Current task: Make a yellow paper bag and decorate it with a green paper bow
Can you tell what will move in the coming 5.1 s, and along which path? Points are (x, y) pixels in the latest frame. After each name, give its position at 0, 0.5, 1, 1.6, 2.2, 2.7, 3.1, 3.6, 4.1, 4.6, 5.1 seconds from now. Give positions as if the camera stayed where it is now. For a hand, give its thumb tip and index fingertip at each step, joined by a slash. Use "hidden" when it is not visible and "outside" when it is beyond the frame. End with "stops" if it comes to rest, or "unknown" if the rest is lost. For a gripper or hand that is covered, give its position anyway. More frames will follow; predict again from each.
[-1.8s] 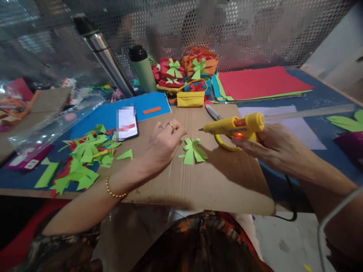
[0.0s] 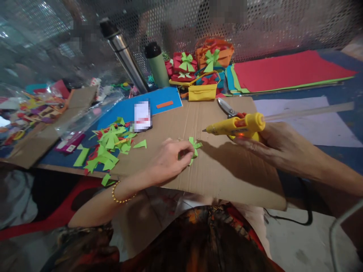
yellow hot glue gun: (237, 127) hidden hidden (225, 142) (226, 141) (224, 139) (221, 141) (222, 142) (223, 139) (220, 141) (220, 141)
green paper bow: (194, 148) (192, 153) (191, 154) (191, 154) (188, 150) stops
left hand: (190, 152)/(193, 157) (190, 145)/(191, 148) (190, 145)/(191, 148) (190, 144)/(194, 145) (182, 137)/(190, 141) (176, 133)/(187, 136) (179, 136)/(189, 140) (181, 142)/(193, 148) (180, 138)/(190, 143) stops

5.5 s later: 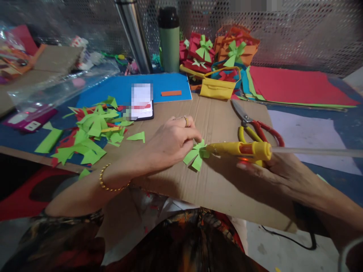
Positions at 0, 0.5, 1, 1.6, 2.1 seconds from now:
left hand: (191, 137)/(200, 145) (190, 138)/(199, 145) (192, 136)/(200, 145) (191, 141)/(193, 146) (191, 145)/(191, 148)
right hand: (233, 163)/(230, 162) (237, 158)/(251, 169) (239, 158)/(251, 170) (237, 161)/(240, 169) (239, 161)/(234, 165)

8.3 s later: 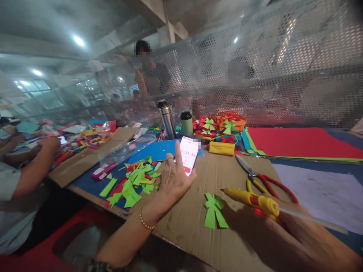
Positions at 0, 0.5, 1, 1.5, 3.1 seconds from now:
yellow hot glue gun: hidden (255, 200) (255, 198) (252, 198) (249, 205)
smartphone with lit screen: (188, 156) (176, 154) (177, 157) (176, 162) (176, 162)
left hand: (187, 167)/(174, 138) (179, 162)/(167, 139) (184, 161)/(172, 143) (209, 190)/(209, 191) (209, 203)/(209, 201)

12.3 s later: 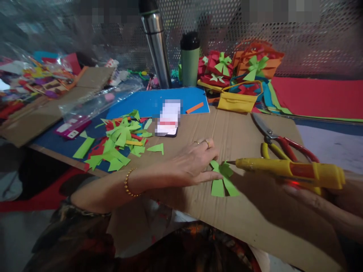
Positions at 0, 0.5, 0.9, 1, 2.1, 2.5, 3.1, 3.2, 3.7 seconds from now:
yellow hot glue gun: (290, 172) (294, 172) (296, 173) (298, 173) (274, 178) (304, 167) (326, 153) (331, 149) (306, 142)
green paper bow: (223, 178) (223, 178) (223, 178) (225, 178) (224, 178) (227, 178) (235, 158) (232, 150) (231, 153)
left hand: (221, 178)/(215, 169) (227, 186)/(215, 169) (229, 190)/(215, 168) (226, 195)/(216, 167) (216, 180)/(219, 166) (214, 162)/(218, 165) (214, 144)/(215, 143) (210, 138)/(211, 138) (211, 135)/(215, 137)

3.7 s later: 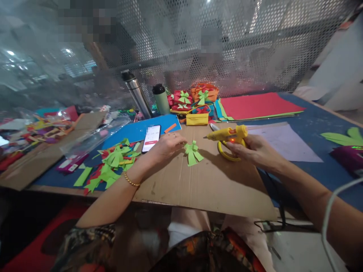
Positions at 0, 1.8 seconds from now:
yellow hot glue gun: (229, 135) (238, 124)
green paper bow: (192, 152) (198, 143)
right hand: (224, 144)/(232, 150) (232, 133)/(234, 140)

